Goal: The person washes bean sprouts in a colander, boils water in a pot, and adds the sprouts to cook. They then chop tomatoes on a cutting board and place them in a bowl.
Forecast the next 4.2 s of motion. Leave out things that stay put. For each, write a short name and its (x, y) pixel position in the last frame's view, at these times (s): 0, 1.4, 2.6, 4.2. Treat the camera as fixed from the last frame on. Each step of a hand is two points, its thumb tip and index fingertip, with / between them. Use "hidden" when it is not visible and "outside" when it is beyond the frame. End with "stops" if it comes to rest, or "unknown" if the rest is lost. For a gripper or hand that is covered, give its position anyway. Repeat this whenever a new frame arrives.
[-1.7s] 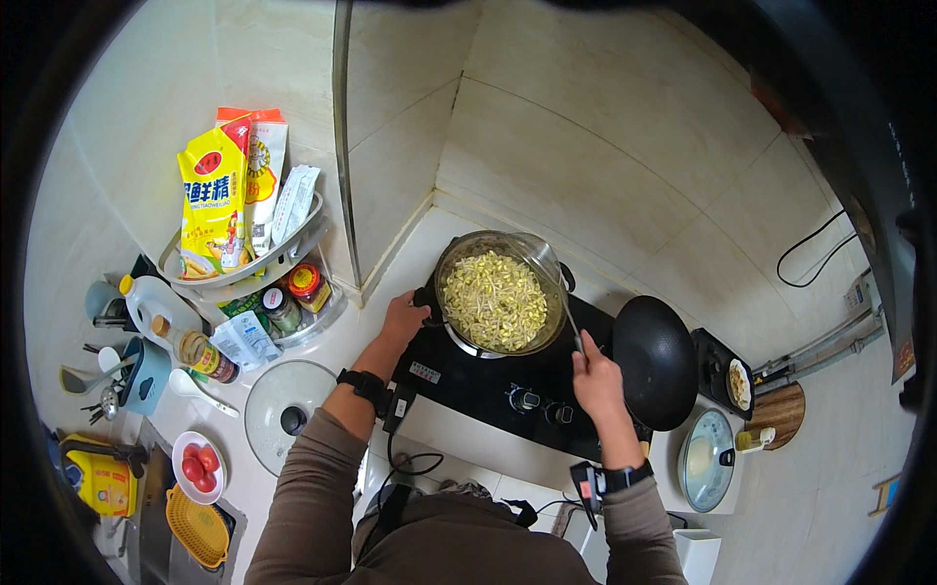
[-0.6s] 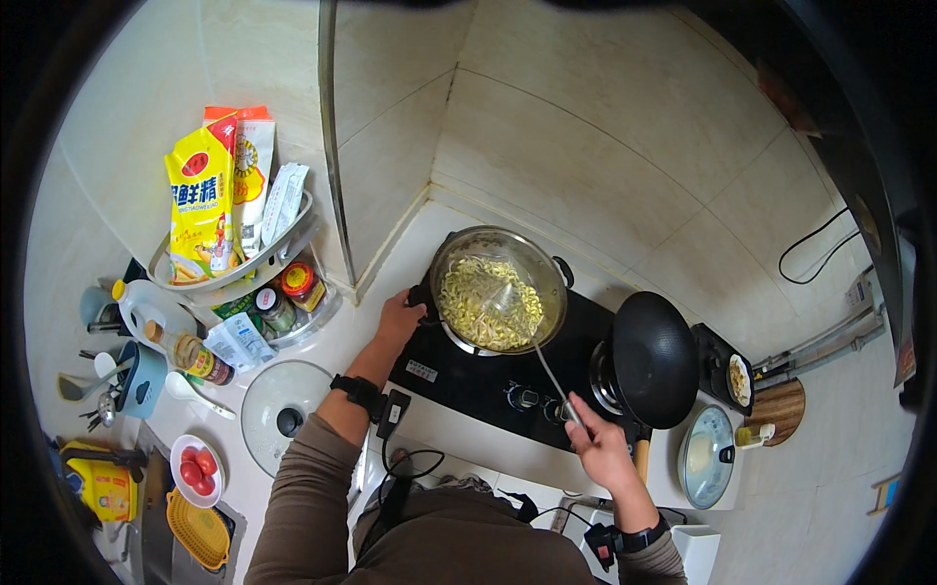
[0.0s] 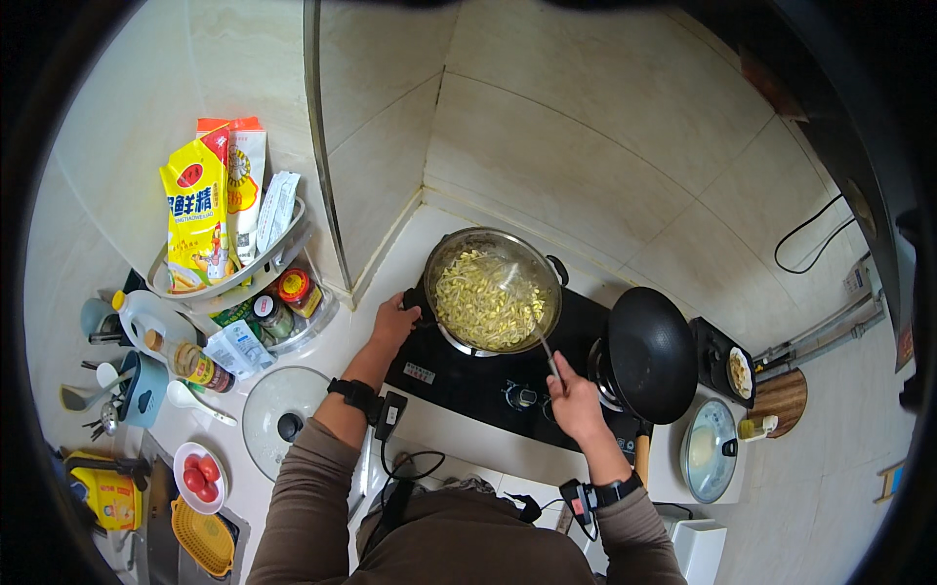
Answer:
metal skimmer ladle: (530, 314) (512, 329) (523, 355) (523, 355)
left hand: (419, 309)/(419, 299) (403, 303)/(390, 294) (361, 555)/(352, 529) outside
right hand: (555, 380)/(560, 355) (543, 422)/(559, 394) (466, 571)/(446, 551) outside

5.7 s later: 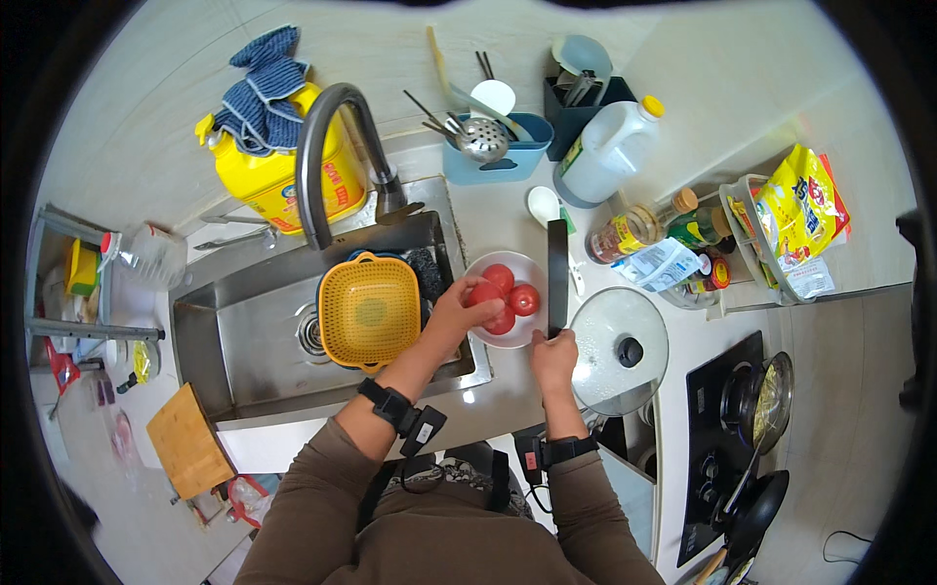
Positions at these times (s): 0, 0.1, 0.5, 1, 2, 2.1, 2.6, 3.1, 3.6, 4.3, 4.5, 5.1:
black cleaver: (558, 285) (553, 287) (499, 354) (369, 397) (588, 297) (581, 295) (566, 315) (213, 429) (129, 438) (134, 429) (132, 428) (146, 412)
white bowl: (505, 298) (505, 298) (505, 298) (505, 298) (511, 311) (511, 312) (523, 321) (313, 404) (214, 429) (212, 430) (210, 422) (227, 400)
red tomato: (485, 297) (482, 309) (436, 336) (458, 339) hidden hidden hidden (196, 419) (165, 454) stops
red tomato: (498, 278) (498, 278) (498, 278) (498, 278) hidden hidden hidden (287, 394) (194, 430) (181, 434) (173, 427) (167, 432)
red tomato: (499, 319) (499, 319) (499, 319) (499, 319) hidden hidden hidden (292, 436) (200, 458) hidden hidden hidden
red tomato: (524, 300) (524, 300) (524, 300) (524, 300) (537, 317) (531, 319) (538, 331) (317, 408) (207, 425) (195, 426) (188, 423) (180, 436)
left hand: (497, 306)/(489, 284) (481, 299)/(489, 295) (437, 340)/(450, 317) (448, 344)/(455, 327) (533, 330)/(539, 291) (525, 328)/(537, 293) (522, 336)/(529, 308) (202, 418)/(196, 406) (173, 449)/(155, 444) (211, 430)/(192, 416) (202, 430)/(184, 410) (195, 446)/(177, 422)
right hand: (536, 331)/(554, 338) (537, 335)/(555, 339) (533, 378)/(540, 377) (486, 408)/(489, 382) (543, 338)/(555, 346) (537, 340)/(548, 347) (542, 348)/(549, 344) (337, 411)/(341, 404) (223, 427)/(228, 425) (220, 424)/(228, 416) (219, 421)/(226, 419) (238, 415)/(244, 406)

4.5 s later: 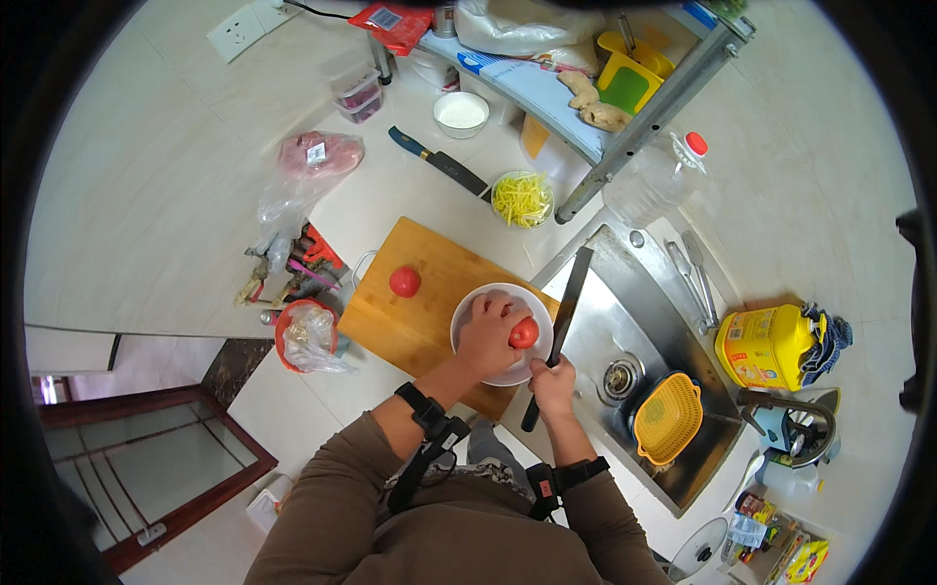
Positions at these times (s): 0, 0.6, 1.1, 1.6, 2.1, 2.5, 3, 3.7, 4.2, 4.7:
black cleaver: (567, 312) (650, 372) (650, 363) (668, 389) (673, 393) (666, 401) (630, 428) (678, 436) (679, 417) (611, 426)
white bowl: (501, 333) (577, 366) (575, 358) (597, 370) (607, 375) (602, 383) (570, 421) (644, 425) (627, 428) (560, 436)
red tomato: (495, 306) (475, 295) (458, 286) stops
red tomato: (523, 332) (473, 311) (479, 305) (479, 305) (479, 305) (479, 305) (479, 305) (479, 305) (478, 304) (486, 303)
left hand: (518, 350)/(526, 311) (464, 331)/(483, 295) (480, 290)/(475, 261) (476, 202)/(469, 201) (528, 245)/(530, 243) (532, 262)/(534, 262) (503, 217)/(502, 215) (447, 301)/(442, 296) (465, 312)/(470, 289) (474, 318)/(497, 287)
right hand: (534, 359)/(534, 362) (594, 403)/(601, 401) (593, 398)/(600, 395) (609, 414)/(612, 413) (615, 417)/(614, 415) (608, 426)/(605, 425) (578, 453)/(576, 454) (661, 446)/(665, 452) (646, 453)/(654, 452) (573, 458)/(573, 457)

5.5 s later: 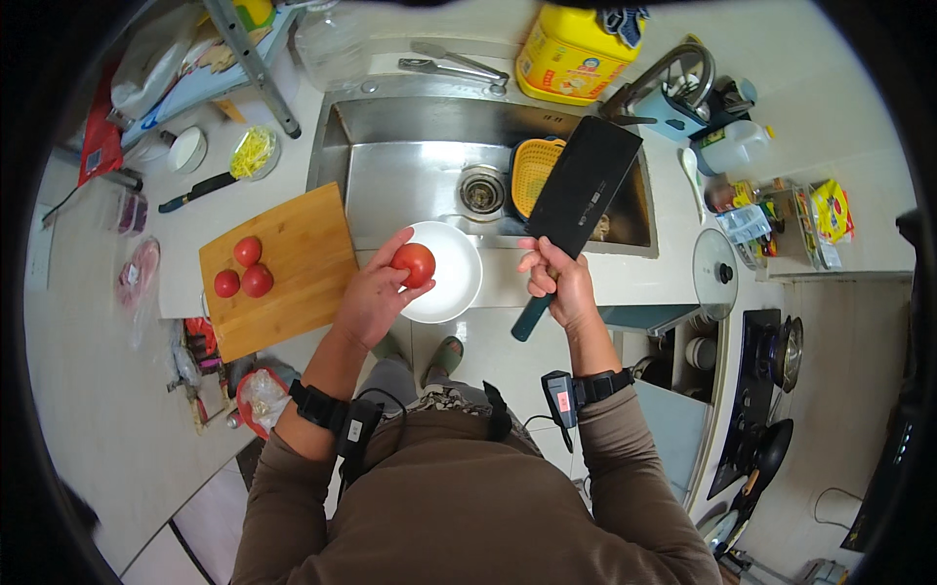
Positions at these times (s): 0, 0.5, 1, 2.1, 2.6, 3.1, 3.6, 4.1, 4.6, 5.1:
black cleaver: (580, 197) (423, 308) (420, 319) (436, 299) (433, 273) (427, 257) (391, 301) (392, 301) (422, 285) (422, 257)
red tomato: (413, 265) (422, 275) (423, 280) (434, 290) (431, 290) (434, 293) (425, 274) (429, 275) (423, 293) (436, 292)
left hand: (402, 270)/(409, 235) (414, 283)/(417, 261) (407, 282)/(409, 274) (412, 280)/(435, 276) (422, 288)/(436, 268) (426, 291)/(445, 270) (404, 269)/(431, 262) (411, 272)/(439, 267) (415, 286)/(425, 272) (431, 294)/(443, 279)
right hand: (547, 238)/(523, 247) (475, 348)/(475, 317) (474, 350)/(474, 321) (493, 338)/(492, 323) (475, 327)/(476, 324) (468, 313)/(471, 313) (459, 333)/(461, 318) (464, 339)/(459, 314) (477, 335)/(477, 324) (464, 316)/(466, 316)

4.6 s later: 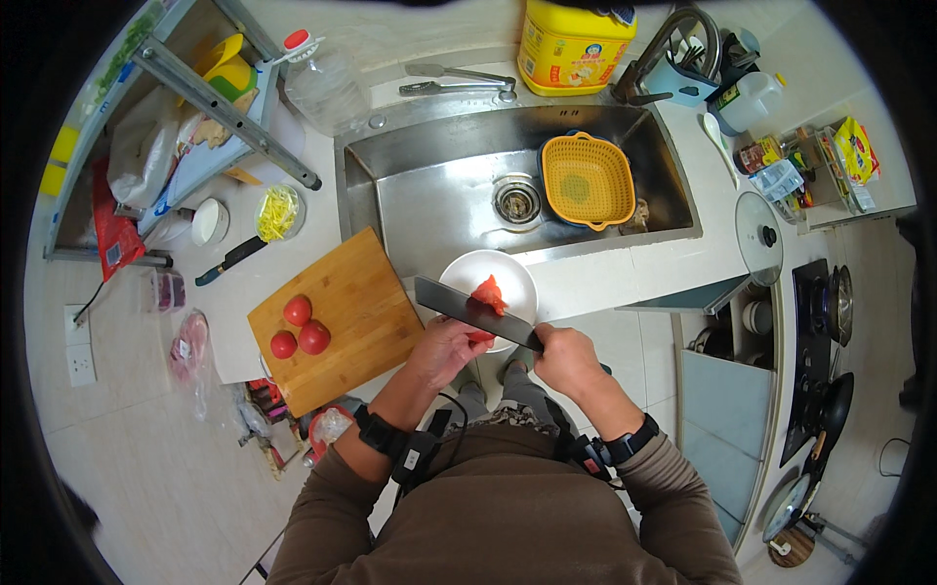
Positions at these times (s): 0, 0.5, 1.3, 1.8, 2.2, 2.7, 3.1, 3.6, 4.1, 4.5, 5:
black cleaver: (479, 314) (473, 286) (463, 317) (475, 310) (477, 289) (466, 317) (491, 317) (470, 277) (450, 316) (450, 322) (463, 318)
red tomato: (482, 325) (494, 321) (479, 301) (482, 326) (482, 315) (485, 307) (476, 313) (491, 319) (477, 303) (481, 305) (482, 310)
left hand: (473, 320)/(479, 303) (490, 324)/(499, 306) (464, 300)/(481, 290) (472, 320)/(479, 305) (481, 318)/(486, 304) (473, 316)/(484, 306) (483, 325)/(488, 312) (498, 330)/(503, 315) (469, 307)/(483, 294) (464, 307)/(485, 297) (462, 305)/(480, 303)
right hand: (541, 354)/(540, 343) (526, 337)/(528, 336) (527, 355)/(527, 341) (535, 348)/(535, 341) (526, 336)/(528, 334) (527, 354)/(526, 342) (538, 361)/(538, 359) (513, 335)/(517, 332) (517, 350)/(517, 339) (521, 356)/(517, 341) (526, 357)/(524, 345)

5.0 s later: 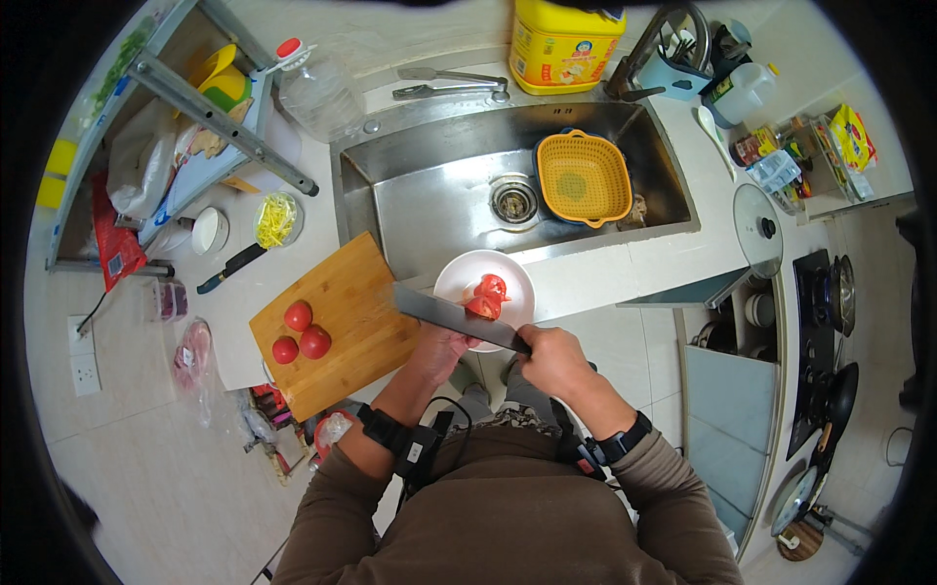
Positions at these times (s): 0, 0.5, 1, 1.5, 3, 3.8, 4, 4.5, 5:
black cleaver: (461, 319) (467, 297) (479, 265) (440, 316) (458, 296) (461, 292) (474, 275) (488, 280) (501, 276)
left hand: (460, 306)/(478, 303) (482, 319)/(490, 308) (481, 321)/(489, 306) (474, 307)/(483, 290) (469, 300)/(478, 280) (480, 305)/(492, 299) (473, 289)/(490, 289) (480, 293)/(484, 284) (300, 311)/(289, 298)
right hand: (525, 355)/(523, 344) (518, 342)/(521, 344) (513, 323)/(515, 319) (505, 351)/(509, 337) (516, 337)/(518, 331) (515, 338)/(517, 335) (519, 323)/(525, 327) (529, 328)/(533, 329) (530, 332)/(537, 337)

